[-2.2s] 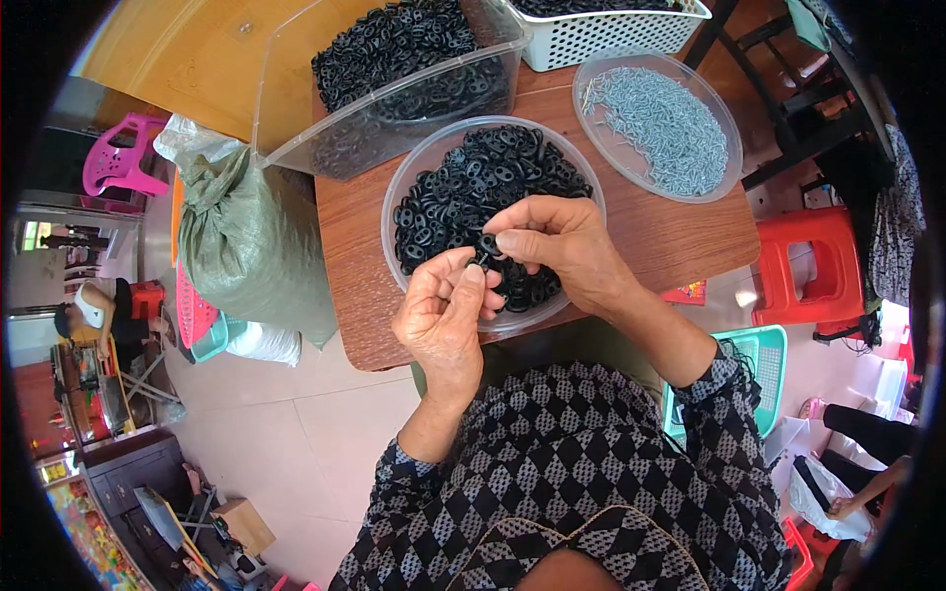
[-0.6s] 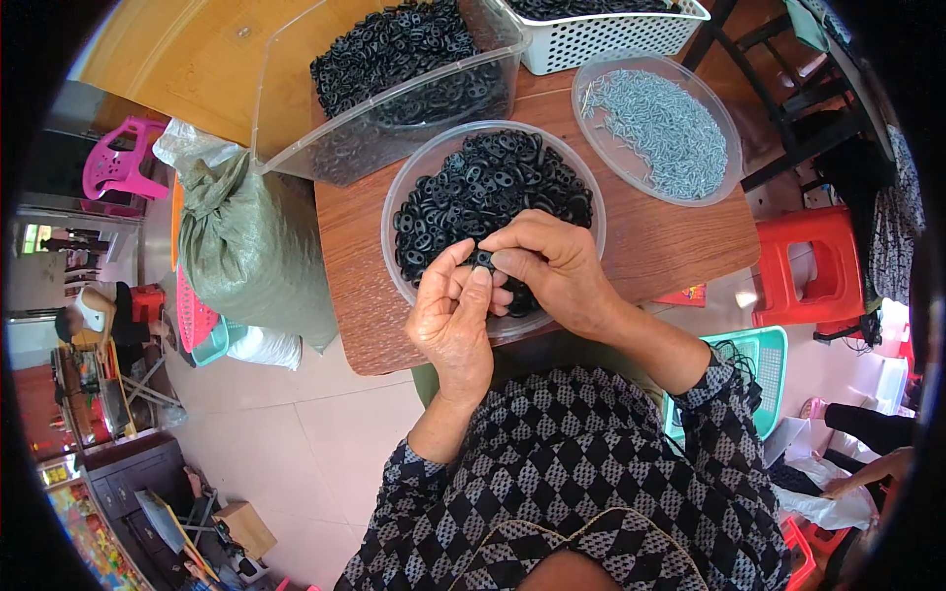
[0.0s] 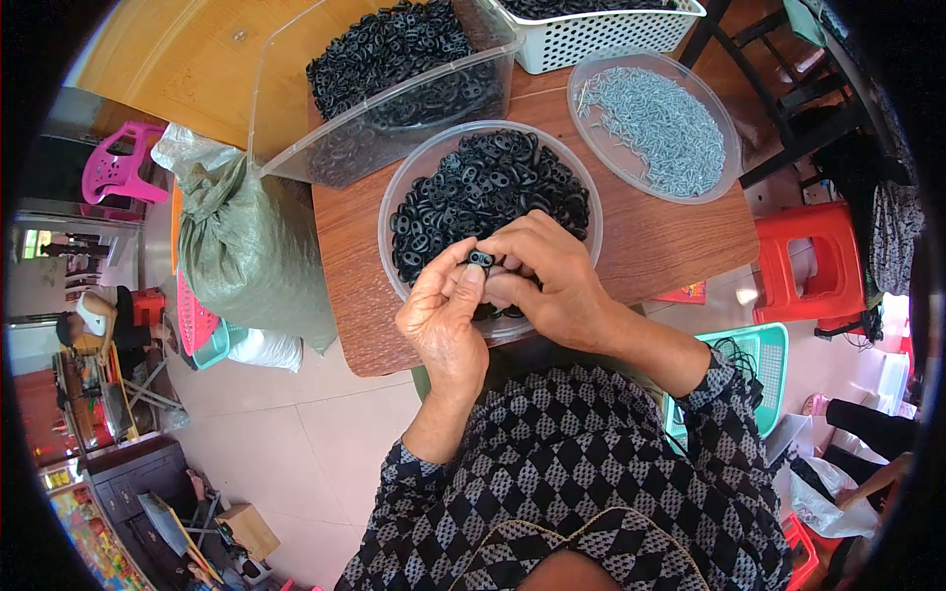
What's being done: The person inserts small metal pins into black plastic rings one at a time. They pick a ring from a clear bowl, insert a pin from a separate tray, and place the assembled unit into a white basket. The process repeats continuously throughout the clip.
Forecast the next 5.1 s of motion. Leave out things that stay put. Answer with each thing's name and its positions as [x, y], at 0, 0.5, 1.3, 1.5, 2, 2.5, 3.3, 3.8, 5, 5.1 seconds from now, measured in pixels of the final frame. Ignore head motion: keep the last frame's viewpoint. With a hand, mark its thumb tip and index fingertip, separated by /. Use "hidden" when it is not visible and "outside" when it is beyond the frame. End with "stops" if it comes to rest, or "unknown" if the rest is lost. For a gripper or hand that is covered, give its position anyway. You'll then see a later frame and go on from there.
black plastic ring: [480, 260] [490, 263] [492, 268] [492, 270] [490, 272] [489, 283] [489, 279] [488, 281] [498, 291] [501, 290]
left hand: [475, 265]/[468, 240] [480, 271]/[475, 240] [487, 279]/[476, 247] [486, 282]/[476, 252] [487, 286]/[470, 252] [479, 295]/[477, 272] [481, 291]/[473, 261] [481, 291]/[466, 261] [490, 300]/[483, 283] [493, 298]/[485, 282]
right hand: [502, 276]/[496, 256] [506, 278]/[501, 251] [504, 285]/[500, 253] [502, 290]/[499, 260] [498, 295]/[503, 262] [498, 300]/[500, 274] [510, 292]/[503, 258] [500, 298]/[499, 257] [507, 307]/[506, 279] [508, 305]/[508, 276]

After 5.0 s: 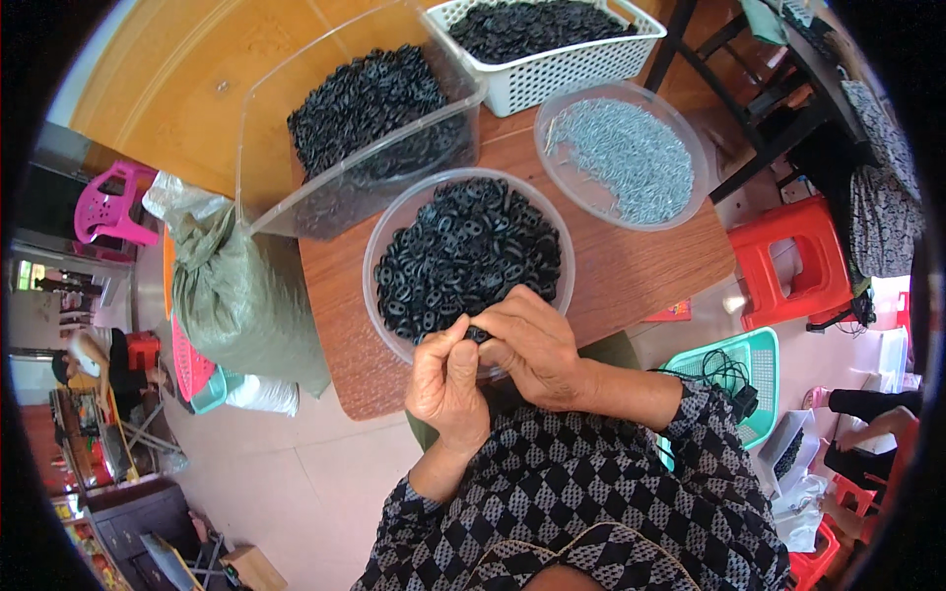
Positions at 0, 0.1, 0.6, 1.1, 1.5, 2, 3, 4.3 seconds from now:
black plastic ring: [477, 334] [480, 333] [482, 323] [486, 299] hidden hidden hidden hidden
left hand: [471, 343]/[464, 327] [473, 341]/[466, 326] [465, 327]/[467, 310] [474, 313]/[469, 287] [380, 321]/[368, 306] [429, 322]/[421, 308] [424, 320]/[432, 309] [457, 317]/[446, 292]
right hand: [488, 348]/[484, 323] [488, 346]/[485, 320] [489, 335]/[487, 311] [497, 305]/[495, 292] [568, 50]/[568, 43] [573, 145]/[568, 135] [575, 240]/[565, 229] [502, 314]/[497, 303]

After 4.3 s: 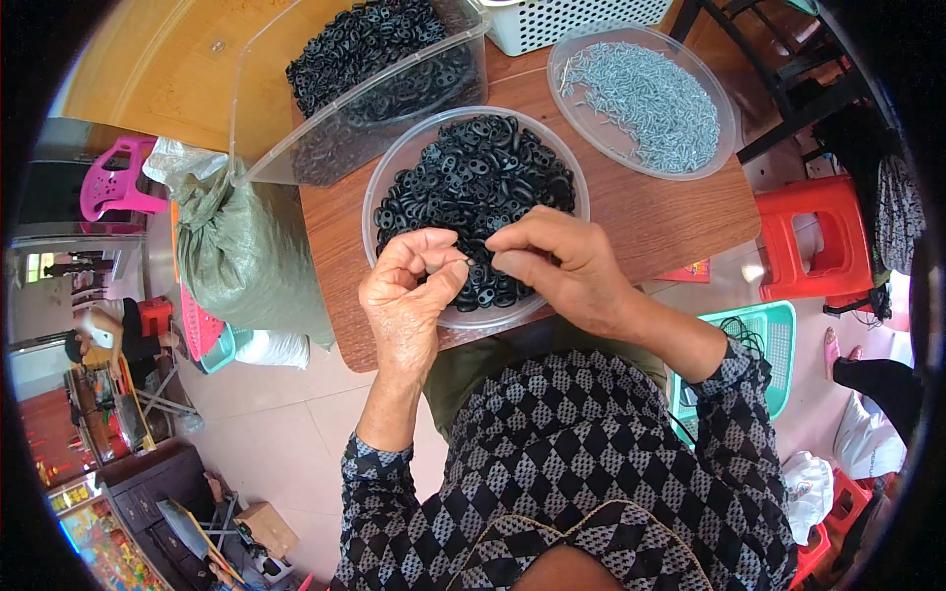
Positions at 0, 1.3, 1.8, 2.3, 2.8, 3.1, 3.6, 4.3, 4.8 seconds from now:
black plastic ring: [467, 262] [480, 288] [473, 290] [482, 270] [482, 272] [479, 274] [480, 276] [465, 283] [447, 283]
small metal pin: hidden hidden hidden [559, 180] [492, 269] [487, 274] [488, 275] hidden hidden
left hand: [460, 263]/[448, 237] [480, 291]/[473, 271] [472, 288]/[469, 280] [479, 269]/[480, 255] [481, 276]/[478, 258] [477, 279]/[466, 248] [479, 286]/[470, 255] [467, 288]/[451, 260] [449, 295]/[431, 269]
right hand: [508, 261]/[503, 249] [620, 134]/[615, 123] [606, 126]/[610, 126] [575, 181]/[579, 177] [505, 273]/[499, 260] [499, 276]/[492, 259] [501, 277]/[494, 263] [484, 279]/[490, 272] [473, 286]/[479, 281]

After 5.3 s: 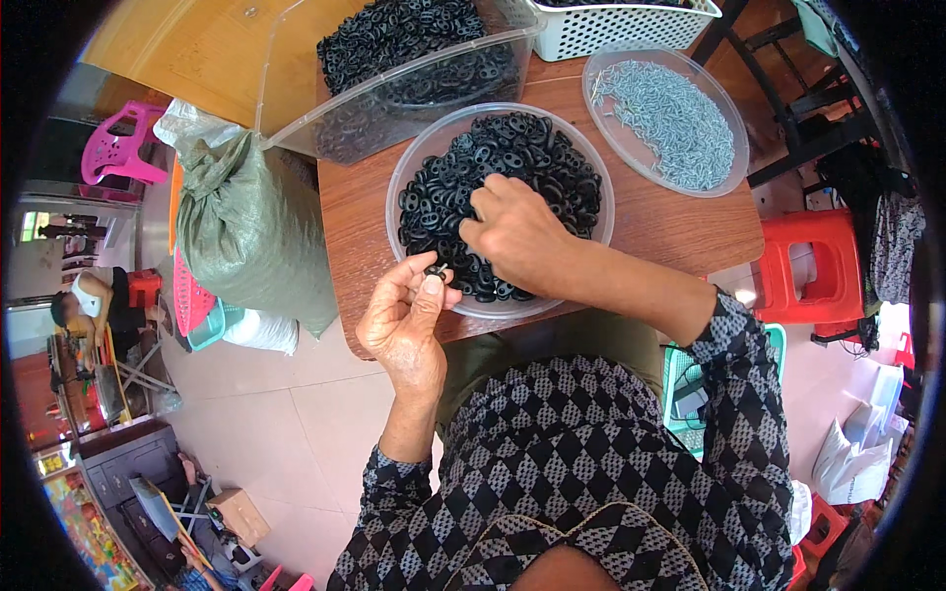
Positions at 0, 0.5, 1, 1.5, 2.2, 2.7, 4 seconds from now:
black plastic ring: [435, 273] [423, 273] [448, 263] [463, 260] [470, 253] [485, 247] [497, 252]
left hand: [437, 276]/[428, 257] [424, 276]/[414, 258] [448, 265]/[439, 245] [460, 262]/[448, 243] [466, 263]/[453, 244] [483, 254]/[469, 233] [485, 259]/[479, 229]
right hand: [487, 243]/[483, 235] [470, 257]/[470, 245] [489, 238]/[484, 225] [489, 227]/[486, 219] [486, 247]/[482, 231] [501, 251]/[494, 235] [507, 273]/[509, 236]

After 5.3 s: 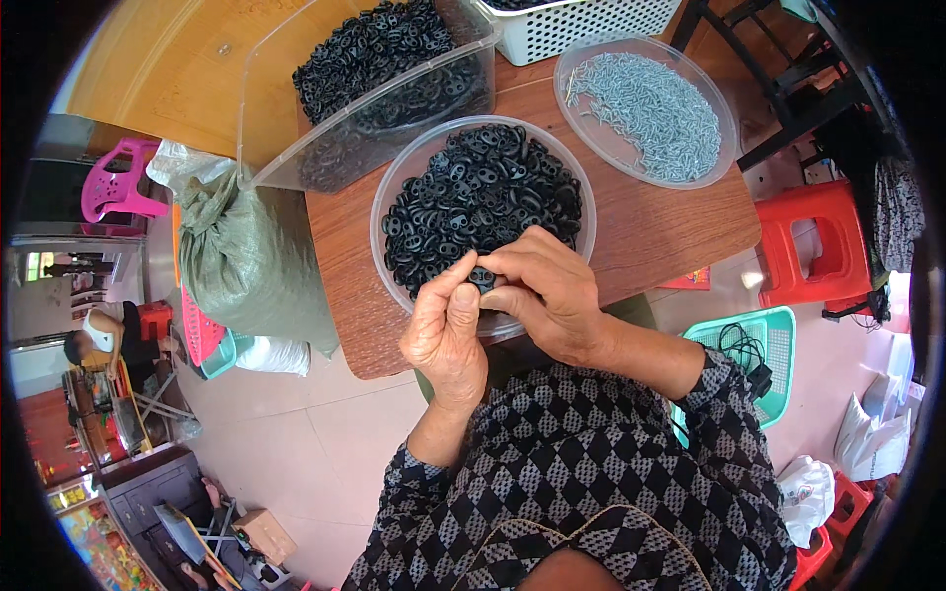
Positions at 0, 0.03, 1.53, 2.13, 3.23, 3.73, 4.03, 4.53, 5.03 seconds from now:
left hand: [475, 288]/[464, 260] [474, 287]/[463, 258] [468, 294]/[461, 264] [468, 305]/[464, 272] [468, 297]/[455, 267] [461, 301]/[453, 275] [461, 305]/[453, 280] [475, 281]/[471, 258] [398, 288]/[388, 274]
right hand: [491, 295]/[492, 265] [490, 295]/[492, 265] [493, 284]/[486, 271] [494, 284]/[486, 281] [489, 302]/[484, 269] [484, 307]/[483, 276] [481, 307]/[477, 275] [496, 287]/[498, 262] outside

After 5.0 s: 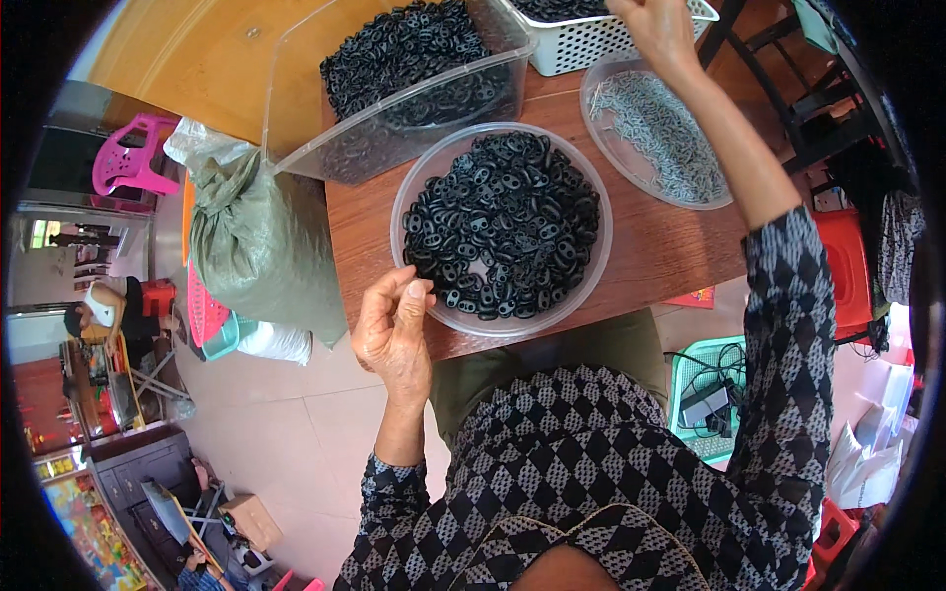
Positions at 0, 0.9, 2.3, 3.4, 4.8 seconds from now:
black plastic ring: hidden hidden [500, 260] [519, 289] [515, 285]
left hand: [416, 282]/[406, 269] [457, 283]/[458, 275] [498, 268]/[498, 258] [520, 288]/[515, 285] [506, 283]/[514, 280]
right hand: [617, 1]/outside [626, 147]/[619, 136] [643, 186]/[642, 179] [639, 141]/[644, 143] [599, 149]/[603, 147]

